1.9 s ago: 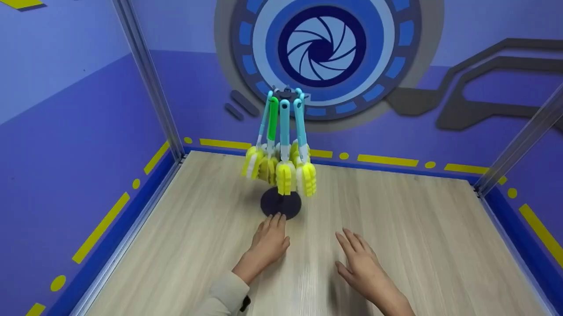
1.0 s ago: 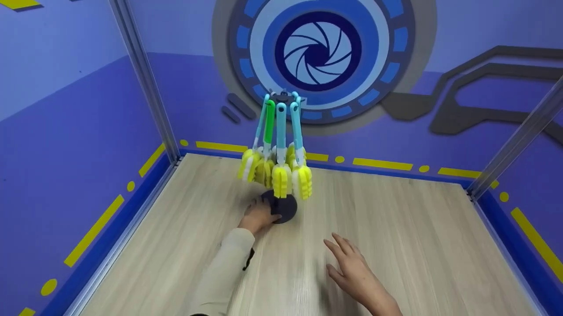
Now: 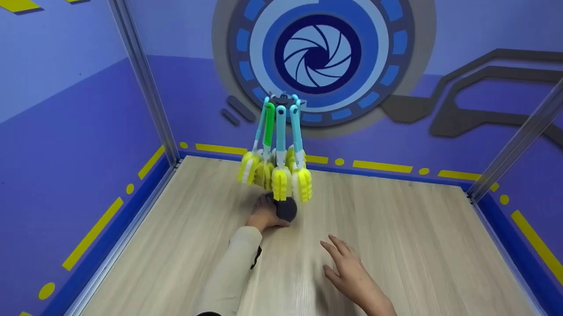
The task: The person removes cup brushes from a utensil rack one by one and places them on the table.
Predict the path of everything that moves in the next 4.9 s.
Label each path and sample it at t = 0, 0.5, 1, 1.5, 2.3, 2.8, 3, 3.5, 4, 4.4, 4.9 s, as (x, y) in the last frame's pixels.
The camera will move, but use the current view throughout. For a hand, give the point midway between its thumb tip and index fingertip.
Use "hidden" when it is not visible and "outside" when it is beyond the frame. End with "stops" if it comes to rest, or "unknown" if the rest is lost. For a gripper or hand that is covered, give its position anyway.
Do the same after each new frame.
right hand: (325, 256) (323, 243) (315, 229) (310, 219) (314, 199) (312, 188) (311, 178) (305, 159) (299, 158) stops

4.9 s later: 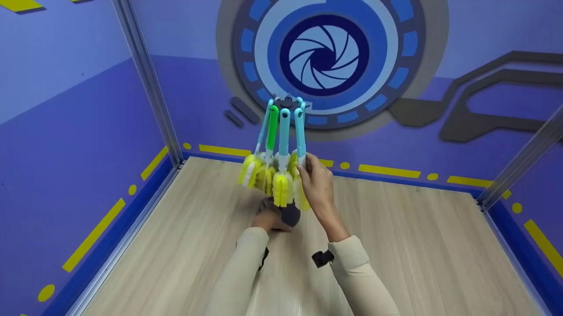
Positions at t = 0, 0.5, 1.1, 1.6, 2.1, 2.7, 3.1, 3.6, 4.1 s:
blue-handled yellow sponge cup brush: (302, 160) (303, 157) (310, 157) (315, 164) (323, 178) (326, 187) (328, 193) (332, 197) (331, 200)
right hand: (303, 164) (305, 161) (311, 161) (317, 168) (325, 182) (328, 192) (331, 197) (335, 201) (334, 205)

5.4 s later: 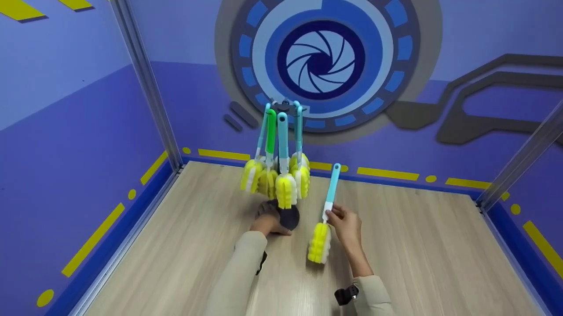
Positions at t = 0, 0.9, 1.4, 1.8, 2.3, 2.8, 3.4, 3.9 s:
blue-handled yellow sponge cup brush: (328, 207) (317, 206) (311, 211) stops
right hand: (333, 210) (323, 209) (318, 213) (317, 216) (317, 217) (316, 218) (319, 194) (306, 163)

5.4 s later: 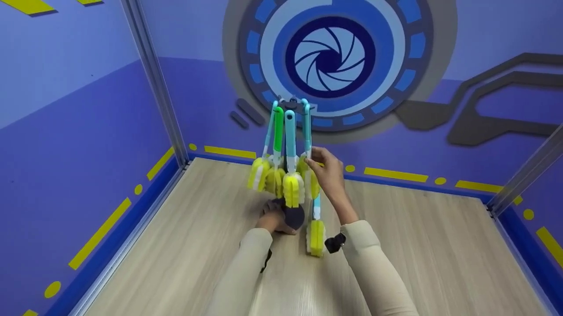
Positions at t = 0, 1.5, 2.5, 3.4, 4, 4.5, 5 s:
blue-handled yellow sponge cup brush: (309, 153) (312, 160) (313, 159) (325, 159) (332, 170) (335, 188) (339, 201)
right hand: (310, 158) (313, 164) (314, 162) (325, 162) (333, 174) (335, 192) (339, 204)

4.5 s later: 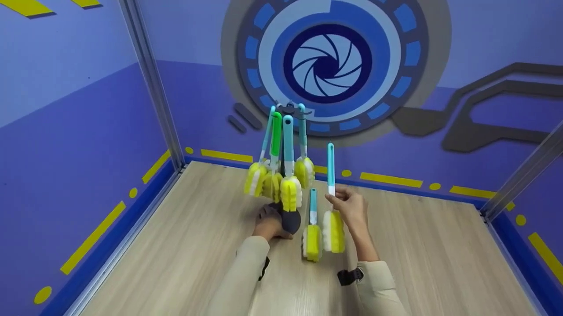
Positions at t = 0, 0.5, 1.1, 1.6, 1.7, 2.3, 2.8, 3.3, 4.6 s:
blue-handled yellow sponge cup brush: (332, 193) (335, 205) (333, 213) (331, 214) (332, 216) (330, 221) stops
right hand: (332, 196) (336, 209) (335, 216) (332, 218) (333, 219) (333, 224) (330, 224) (332, 208) (309, 150)

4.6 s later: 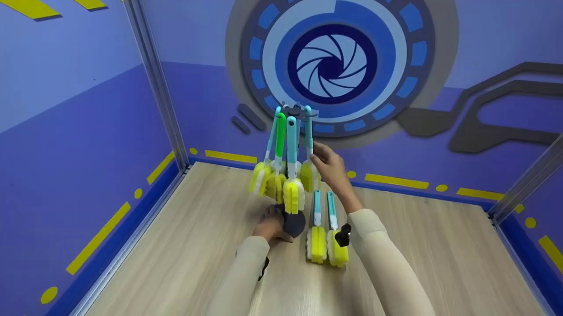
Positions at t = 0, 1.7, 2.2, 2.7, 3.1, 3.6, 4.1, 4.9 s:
blue-handled yellow sponge cup brush: (310, 152) (310, 157) (310, 157) (310, 157) (312, 157) (312, 156) (319, 154) (336, 164)
right hand: (313, 152) (312, 161) (312, 161) (312, 161) (313, 161) (314, 160) (321, 157) (338, 167)

